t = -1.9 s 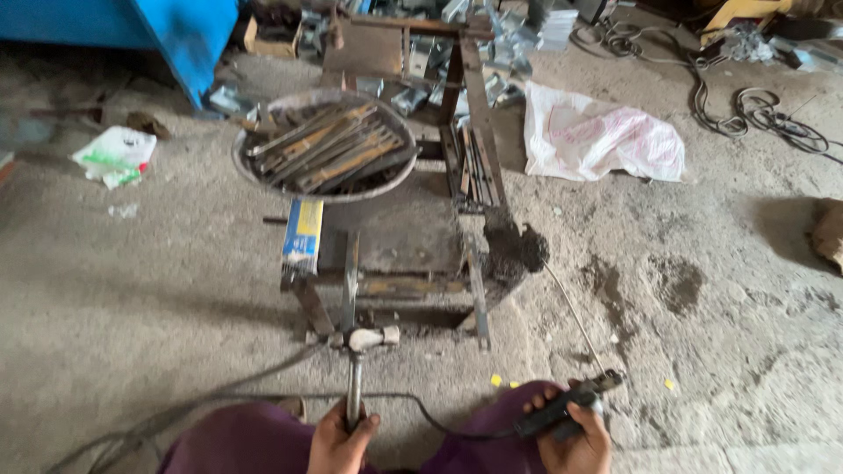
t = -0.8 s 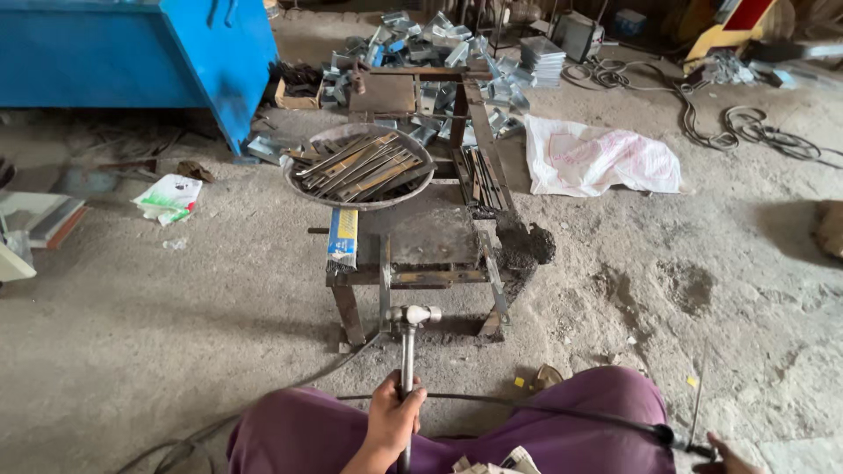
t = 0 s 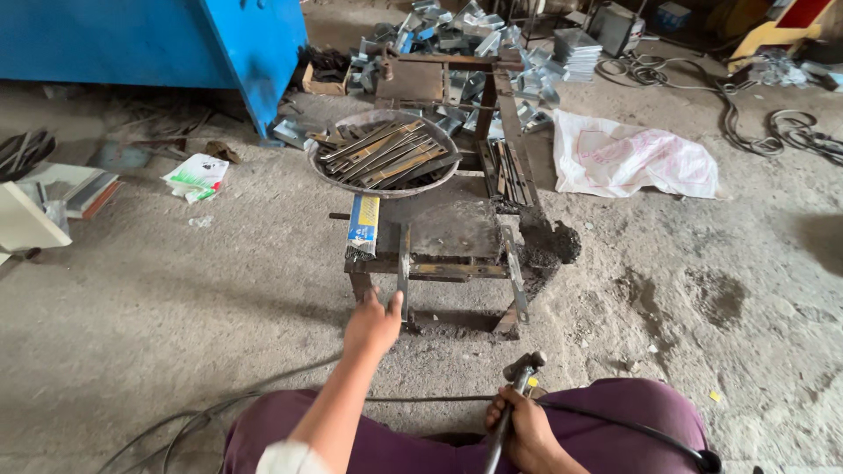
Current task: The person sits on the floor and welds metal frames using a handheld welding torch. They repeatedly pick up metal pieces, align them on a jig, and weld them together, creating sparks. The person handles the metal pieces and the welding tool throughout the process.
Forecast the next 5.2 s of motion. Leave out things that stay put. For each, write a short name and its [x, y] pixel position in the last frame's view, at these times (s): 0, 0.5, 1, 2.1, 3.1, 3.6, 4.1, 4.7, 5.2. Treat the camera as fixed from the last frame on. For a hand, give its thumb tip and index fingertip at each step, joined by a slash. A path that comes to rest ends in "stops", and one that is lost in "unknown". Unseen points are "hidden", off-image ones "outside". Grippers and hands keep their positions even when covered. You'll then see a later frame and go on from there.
ball-peen hammer: [512, 400] [515, 402] [511, 403] [512, 274] [488, 274] [482, 260] [523, 265] [544, 277] [543, 275]
H-shaped welded metal frame: [458, 270] [456, 259] [412, 240] [404, 273] [402, 269] [405, 272] [408, 268] [414, 232] [424, 239]
left hand: [392, 293]/[393, 304] [391, 286]/[399, 305] [367, 291]/[377, 310] [349, 291]/[345, 312] [346, 290]/[344, 307] [345, 294]/[340, 314] [333, 297]/[338, 316] [346, 290]/[350, 304] [348, 288]/[353, 304]
right hand: [501, 388]/[501, 395] [502, 399]/[503, 407] [499, 397]/[501, 407] [498, 286]/[506, 270] [495, 280]/[502, 262] [488, 278]/[491, 255] [520, 274]/[529, 254] [539, 285]/[548, 271] [538, 285]/[548, 271]

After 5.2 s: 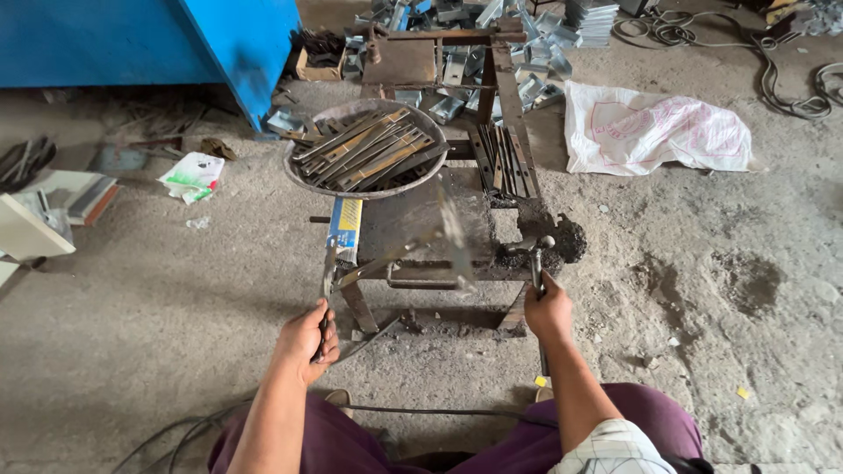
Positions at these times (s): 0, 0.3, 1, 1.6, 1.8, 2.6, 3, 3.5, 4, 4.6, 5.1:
ball-peen hammer: [537, 278] [542, 274] [524, 309] [555, 303] [548, 301] [549, 300] [525, 298] [507, 274] [475, 276] [481, 284] [535, 267]
H-shaped welded metal frame: [393, 255] [397, 292] [473, 320] [442, 313] [431, 305] [411, 284] [385, 290] [385, 276] stops
left hand: [322, 302]/[328, 320] [346, 299]/[359, 315] [449, 305]/[440, 311] [372, 307]/[340, 298] [358, 314]/[374, 329] [392, 324]/[401, 338] [322, 283]/[322, 294] [334, 275]/[332, 283] [334, 280]/[330, 288] [332, 286]/[330, 293] [318, 291]/[328, 298]
right hand: [531, 290]/[544, 273] [530, 281]/[539, 273] [489, 327]/[507, 285] [524, 303]/[540, 294] [526, 291]/[532, 292] [530, 294]/[541, 291] [518, 312]/[528, 292] [504, 290]/[514, 267] [472, 286]/[477, 267] [474, 295]/[482, 275] [539, 282]/[540, 261]

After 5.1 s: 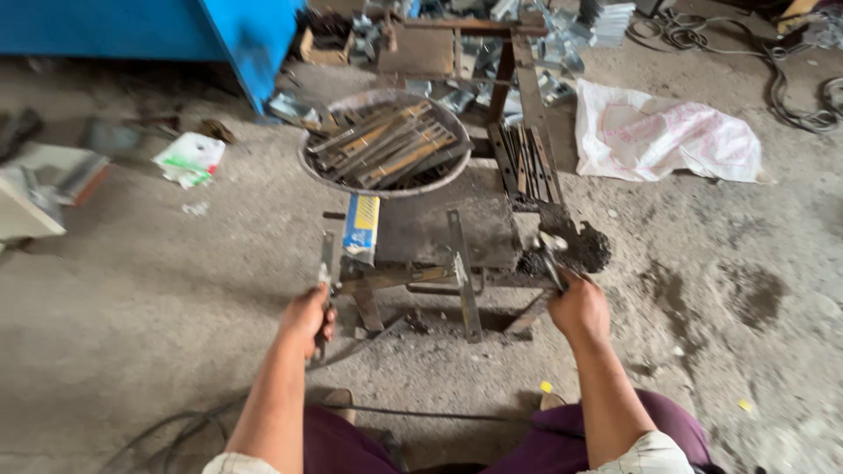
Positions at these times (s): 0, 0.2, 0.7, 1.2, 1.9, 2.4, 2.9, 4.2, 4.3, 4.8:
black welding electrode holder: outside outside outside outside outside outside outside [544, 394] [541, 393] [536, 388]
H-shaped welded metal frame: [396, 278] [375, 253] [371, 230] [406, 255] [448, 274] [459, 278] stops
left hand: [323, 287]/[333, 294] [331, 296]/[339, 305] [336, 285]/[345, 297] [338, 278]/[351, 292] [393, 277]/[381, 263] [402, 277]/[397, 264] [410, 277]/[402, 262] stops
right hand: [556, 286]/[558, 264] [564, 289]/[565, 268] [548, 279]/[562, 276] [554, 293]/[559, 276] [556, 280]/[564, 269] [582, 281]/[611, 259] outside [514, 412]/[554, 376] [513, 413]/[551, 376] [509, 407]/[544, 369]

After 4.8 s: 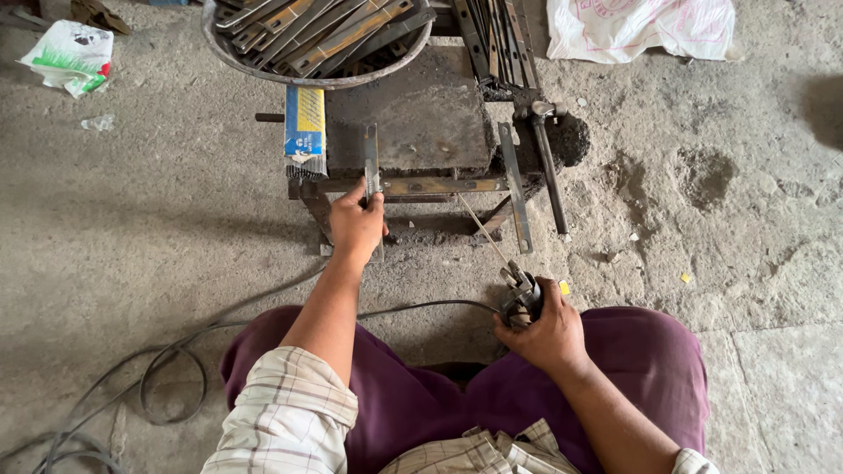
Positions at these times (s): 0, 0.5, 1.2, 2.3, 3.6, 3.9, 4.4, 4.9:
right hand: [497, 319]/[532, 278] [496, 319]/[533, 279] [495, 320]/[531, 278] [496, 316]/[529, 279] [495, 318]/[528, 286] [493, 315]/[521, 285] [493, 324]/[518, 291] [489, 313]/[518, 283]

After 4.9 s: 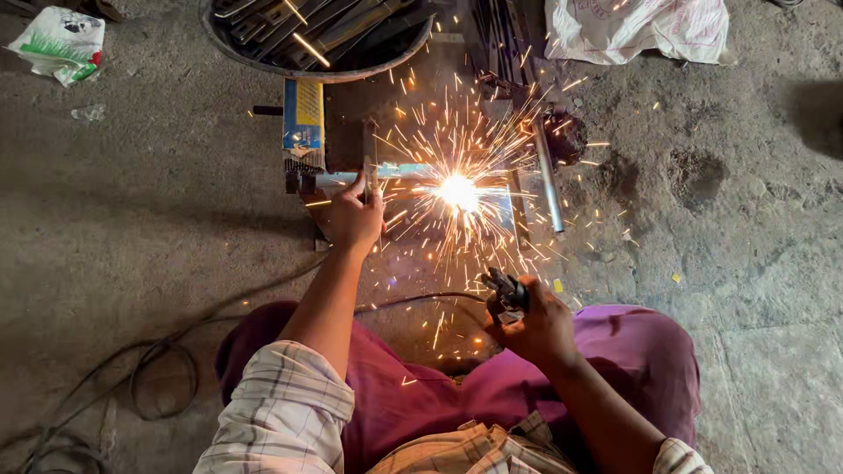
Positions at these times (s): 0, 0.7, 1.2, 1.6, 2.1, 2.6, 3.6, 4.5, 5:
black welding electrode holder: [506, 292] [607, 286] [720, 375] [697, 418] [700, 401] [700, 401] hidden hidden hidden
left hand: [379, 189]/[366, 171] [383, 191]/[372, 174] [380, 191]/[363, 171] [375, 183]/[365, 171] [375, 189]/[365, 173] [349, 197]/[338, 191] [337, 195]/[338, 198] [321, 190]/[318, 184] [284, 1]/outside
right hand: [489, 311]/[517, 281] [575, 297]/[605, 271] [745, 360]/[717, 350] [707, 405]/[677, 414] [778, 380]/[753, 384] [775, 304]/[772, 305] [593, 294]/[595, 287] [629, 261]/[626, 254] [533, 226]/[534, 224]

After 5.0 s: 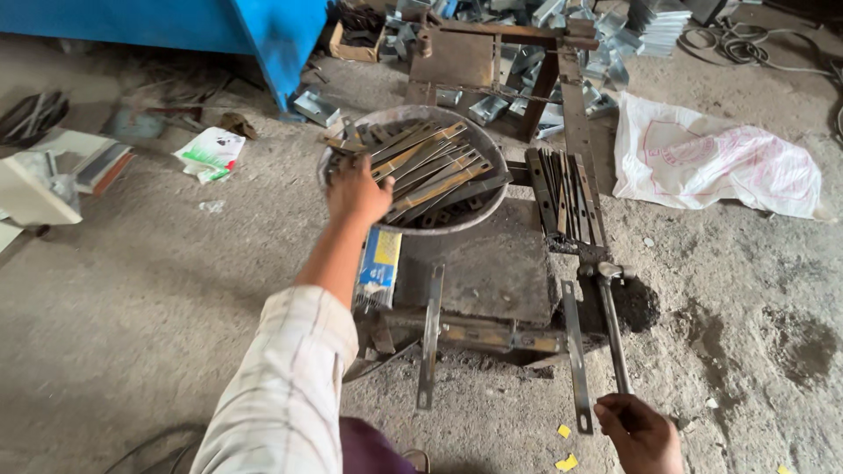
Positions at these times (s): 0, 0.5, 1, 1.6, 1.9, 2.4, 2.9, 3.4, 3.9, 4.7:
rusty flat metal strip: hidden hidden [377, 170] [409, 319] [487, 407] [421, 337] stops
grey flat metal strip: hidden hidden [388, 170] [430, 326] [513, 409] [529, 402] [524, 394] [523, 394] [524, 395] [608, 365]
left hand: [388, 179]/[366, 154] [389, 191]/[368, 176] [373, 203]/[366, 202] [442, 390]/[447, 391] [499, 460]/[500, 466] [426, 369]/[412, 340] [426, 374]/[412, 346] [424, 373]/[410, 346] [423, 373]/[408, 347] [393, 344]/[386, 347]
right hand: [602, 412]/[603, 407] [588, 373]/[589, 368] [588, 366]/[586, 360] [557, 409]/[542, 397] [509, 427]/[494, 425] [516, 440]/[519, 419] [510, 435]/[513, 414] [510, 436]/[512, 414] [513, 436]/[523, 411] [608, 400]/[615, 374]

